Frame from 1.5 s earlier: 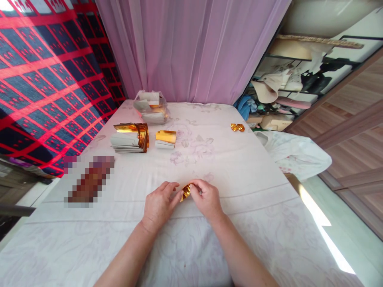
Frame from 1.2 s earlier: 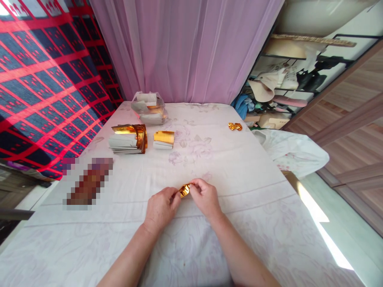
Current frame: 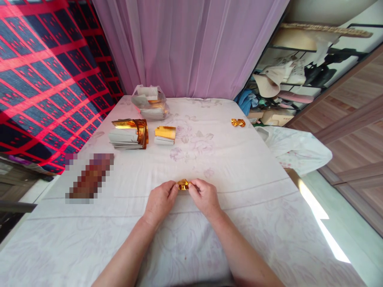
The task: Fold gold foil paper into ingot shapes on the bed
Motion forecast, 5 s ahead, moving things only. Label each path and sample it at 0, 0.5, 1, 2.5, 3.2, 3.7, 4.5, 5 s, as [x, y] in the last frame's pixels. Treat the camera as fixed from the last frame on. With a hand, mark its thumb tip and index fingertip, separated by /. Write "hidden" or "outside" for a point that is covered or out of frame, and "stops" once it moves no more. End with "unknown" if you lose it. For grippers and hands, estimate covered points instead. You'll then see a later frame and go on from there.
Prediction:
left hand: [176, 186]/[178, 190] [174, 185]/[174, 194] [174, 185]/[176, 192] [176, 175]/[179, 172] [178, 178]/[179, 183] [178, 177]/[178, 181] [177, 179]/[178, 181] [175, 180]/[177, 180]
right hand: [191, 184]/[187, 188] [191, 185]/[187, 190] [191, 185]/[187, 189] [193, 180]/[195, 187] [193, 180]/[192, 187] [190, 181]/[190, 188] [191, 181]/[188, 187] [189, 181]/[185, 180]

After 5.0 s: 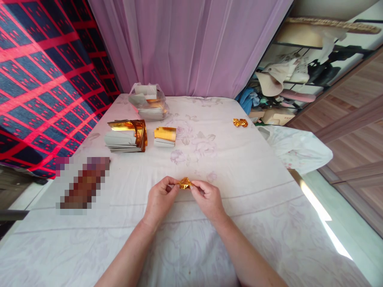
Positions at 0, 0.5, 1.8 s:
gold foil ingot: [185, 183] [186, 188] [191, 174]
right hand: [192, 186]/[187, 185] [194, 186]/[190, 193] [200, 174]/[202, 182]

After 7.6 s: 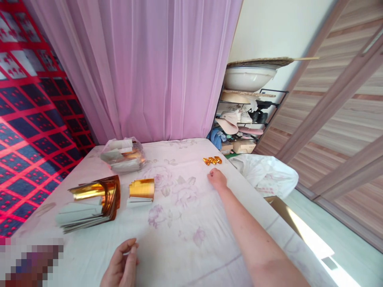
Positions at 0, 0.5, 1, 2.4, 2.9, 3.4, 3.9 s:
gold foil sheet with white back: hidden hidden hidden [166, 205] [174, 248] [176, 242] [176, 251]
left hand: [138, 247]/[134, 242] [135, 246]/[133, 240] [129, 245]/[130, 239] [131, 247]/[133, 239] [135, 247]/[136, 240] [175, 279]/[174, 247] [176, 277]/[180, 257]
right hand: [210, 175]/[210, 174] [203, 189]/[201, 185] [156, 208]/[153, 194] [176, 209]/[174, 208] [182, 219]/[178, 216] [183, 220]/[178, 205] [178, 240]/[170, 226]

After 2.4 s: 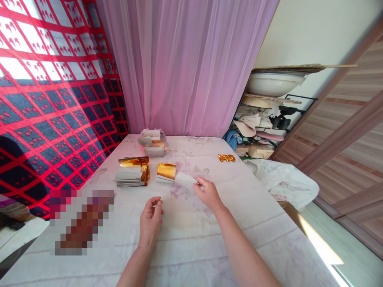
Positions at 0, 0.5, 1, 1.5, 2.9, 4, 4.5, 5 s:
gold foil sheet with white back: [186, 181] [188, 215] [191, 211] [190, 216] [191, 219] [193, 221] [192, 221] [189, 217]
left hand: [162, 201]/[160, 199] [164, 202]/[163, 201] [189, 231]/[189, 212] [190, 230]/[193, 220] [187, 216]/[189, 203] stops
right hand: [194, 185]/[191, 185] [196, 196]/[193, 193] [196, 198]/[193, 187] [192, 209]/[186, 200] [200, 237]/[192, 222] [198, 213]/[194, 200] [199, 218]/[194, 203] [195, 222]/[188, 206]

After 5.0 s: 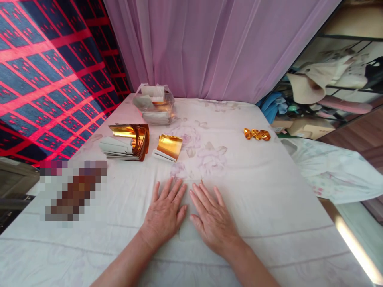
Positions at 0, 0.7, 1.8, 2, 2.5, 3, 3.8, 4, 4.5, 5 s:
gold foil sheet with white back: [188, 206] [193, 208] [193, 207] [193, 203] [193, 200] [192, 194] stops
left hand: [188, 206]/[187, 187] [188, 213]/[195, 201] [190, 229]/[188, 228] [189, 230]/[190, 217] [179, 215]/[181, 190] [204, 228]/[202, 201] [200, 228]/[201, 198] [200, 228]/[199, 198] unknown
right hand: [195, 213]/[189, 193] [202, 239]/[194, 214] [202, 231]/[196, 216] [205, 219]/[199, 218] [204, 198]/[208, 209] [203, 193]/[202, 195] [204, 192]/[200, 186] stops

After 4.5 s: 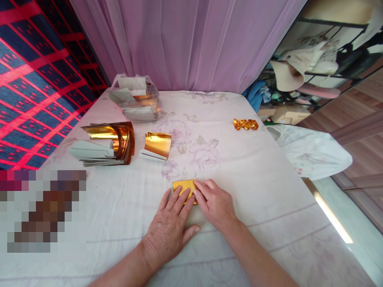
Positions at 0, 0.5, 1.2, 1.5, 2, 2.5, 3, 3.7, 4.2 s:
gold foil sheet with white back: [185, 191] [185, 191] [185, 191] [185, 191] [186, 192] [188, 191] [188, 191] [196, 192] [197, 192]
right hand: [197, 190]/[193, 182] [197, 189]/[193, 180] [198, 189]/[193, 180] [197, 189]/[193, 180] [199, 189]/[194, 179] [197, 181]/[196, 176] [196, 184]/[196, 184] [209, 177]/[212, 175] [214, 180]/[214, 182]

